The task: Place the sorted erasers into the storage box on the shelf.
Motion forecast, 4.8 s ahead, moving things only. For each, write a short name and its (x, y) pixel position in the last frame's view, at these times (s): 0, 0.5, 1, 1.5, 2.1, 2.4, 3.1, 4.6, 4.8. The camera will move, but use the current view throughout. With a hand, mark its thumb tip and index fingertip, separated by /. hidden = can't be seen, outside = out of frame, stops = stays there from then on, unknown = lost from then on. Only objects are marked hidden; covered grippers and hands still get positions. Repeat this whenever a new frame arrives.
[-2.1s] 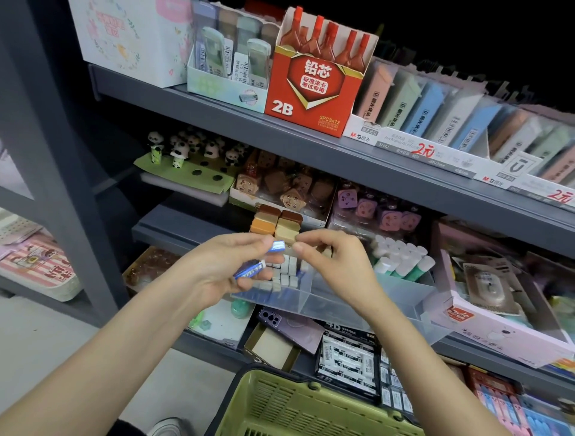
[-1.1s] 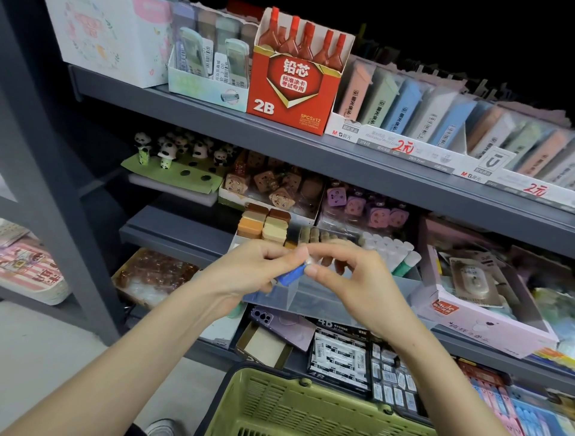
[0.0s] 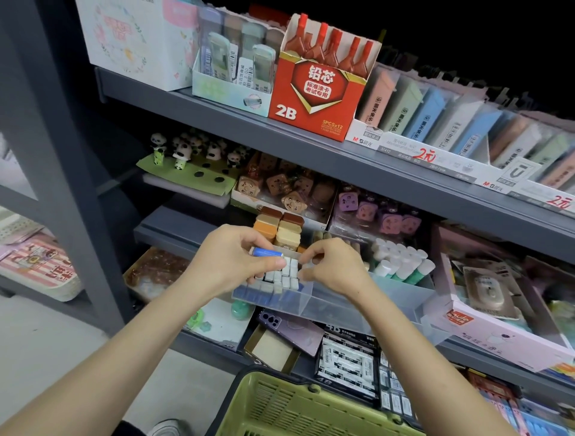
blue-sleeved white eraser: (267, 253) (300, 269) (322, 258) (306, 280) hidden hidden hidden hidden hidden
handful of blue erasers: hidden hidden hidden hidden hidden hidden hidden (284, 432) (294, 388)
left hand: (288, 257)/(279, 256) (306, 251)/(292, 261) (310, 261)/(318, 266) (292, 275)/(304, 272) (288, 282)/(300, 278) (285, 287)/(293, 275) outside/(227, 404) (283, 399)/(302, 431) (290, 351)/(323, 370)
right hand: (293, 272)/(295, 262) (288, 278)/(297, 261) (319, 265)/(322, 244) (303, 266)/(308, 259) (298, 280)/(297, 271) (303, 284)/(306, 272) outside/(252, 432) (267, 433)/(271, 425) (275, 393)/(277, 365)

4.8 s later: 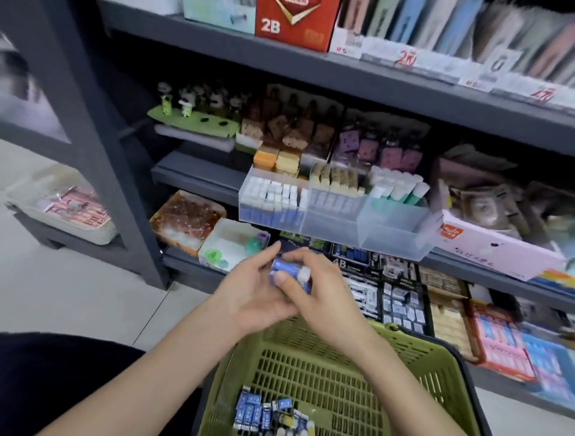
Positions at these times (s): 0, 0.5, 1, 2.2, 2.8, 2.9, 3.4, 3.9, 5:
handful of blue erasers: (290, 272) (296, 238) (264, 221) (230, 181) (254, 175) (259, 175) (249, 176) (232, 179) (211, 179)
blue-sleeved white eraser: hidden (327, 212) (307, 193) (284, 201) hidden hidden hidden hidden hidden
blue-sleeved white eraser: hidden hidden hidden hidden (277, 179) (284, 179) (304, 199) (299, 207) hidden
blue-sleeved white eraser: hidden hidden hidden hidden hidden hidden hidden (254, 163) (268, 179)
left hand: (286, 246)/(314, 260) (322, 205)/(326, 215) (306, 199)/(309, 208) (236, 166)/(240, 167) (277, 183)/(276, 179) (282, 179)/(288, 177) (256, 165)/(269, 173) (252, 161)/(258, 163) (220, 176)/(226, 162)
right hand: (273, 272)/(275, 257) (336, 166)/(297, 174) (313, 181)/(312, 171) (278, 194)/(294, 214) (267, 195)/(279, 180) (281, 187)/(288, 180) (306, 183)/(305, 187) (295, 200)/(295, 201) (275, 176)/(276, 173)

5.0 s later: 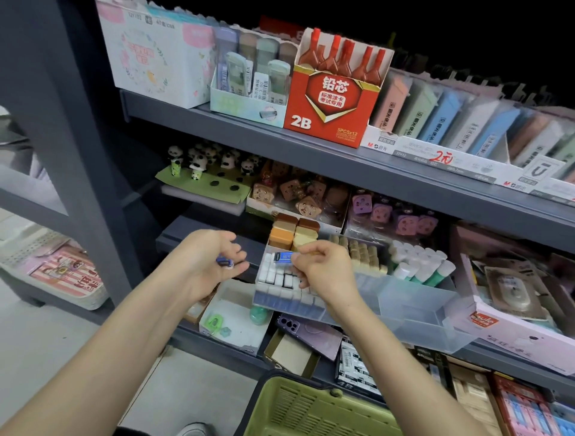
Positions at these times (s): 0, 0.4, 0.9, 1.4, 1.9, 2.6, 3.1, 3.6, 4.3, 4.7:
handful of blue erasers: (225, 262) (248, 248) (274, 269) (281, 263) (279, 267) (279, 267) hidden hidden hidden hidden
left hand: (235, 260)/(241, 240) (252, 255)/(252, 249) (280, 271)/(278, 267) (264, 266)/(256, 257) (258, 270)/(254, 265) outside/(244, 412) outside/(242, 409) stops
right hand: (294, 256)/(296, 253) (287, 250)/(289, 253) (276, 274)/(266, 246) (281, 266)/(288, 257) (294, 267)/(296, 262) outside outside outside outside outside

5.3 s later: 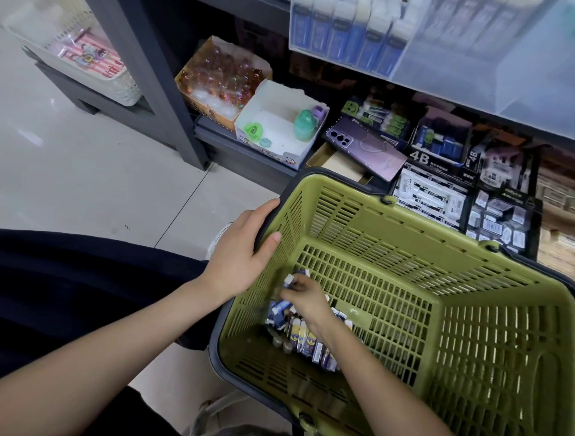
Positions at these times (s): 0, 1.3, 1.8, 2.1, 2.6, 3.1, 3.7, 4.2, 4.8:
handful of blue erasers: (294, 281) outside outside outside outside outside outside outside outside
left hand: (277, 232)/(277, 199) outside outside outside outside outside outside outside outside
right hand: (275, 293)/(280, 289) outside outside outside outside outside outside outside outside

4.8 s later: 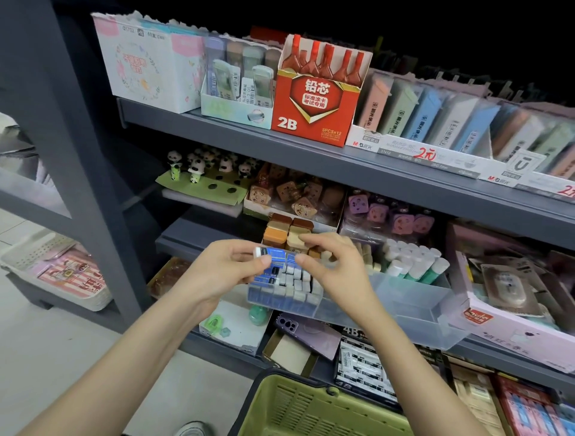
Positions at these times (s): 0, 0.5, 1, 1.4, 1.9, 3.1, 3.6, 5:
handful of blue erasers: (260, 255) (263, 275) (261, 279) (261, 279) (261, 279) (261, 279) (261, 279) hidden
blue-sleeved white eraser: (295, 260) (304, 269) (300, 272) (300, 272) (300, 272) (300, 272) (300, 272) hidden
yellow and dark sleeved eraser: hidden hidden outside outside outside outside outside (252, 298)
blue-sleeved white eraser: hidden hidden outside outside outside outside outside (278, 267)
left hand: (270, 259)/(274, 253) (261, 257)/(256, 242) (249, 283)/(242, 265) outside/(238, 408) outside/(242, 408) (223, 424)/(217, 418) (242, 424)/(237, 434) (275, 271)/(274, 277)
right hand: (293, 255)/(293, 236) (304, 268)/(307, 260) (322, 287)/(323, 282) outside outside outside outside (291, 261)/(290, 248)

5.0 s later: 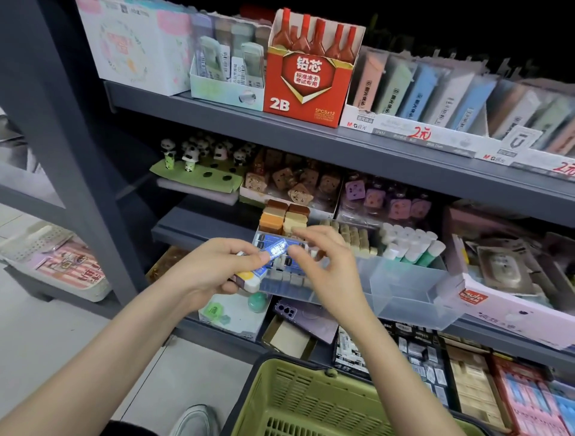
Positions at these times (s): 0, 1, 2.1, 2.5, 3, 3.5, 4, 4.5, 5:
yellow and dark sleeved eraser: (247, 280) (251, 259) (283, 239) (330, 250) (352, 260) (327, 253) hidden hidden hidden
blue-sleeved white eraser: (274, 251) (292, 268) (295, 270) hidden hidden hidden hidden hidden hidden
left hand: (271, 255)/(270, 262) (252, 239)/(265, 243) (281, 242)/(284, 233) (316, 249)/(319, 246) (308, 247)/(313, 236) (310, 267)/(313, 247) (257, 364)/(259, 356) outside/(253, 420) outside/(254, 421)
right hand: (287, 245)/(286, 232) (286, 270)/(290, 267) (306, 256)/(314, 258) (334, 261)/(333, 242) (348, 254)/(350, 248) (326, 261)/(323, 249) (330, 435)/(328, 418) outside outside

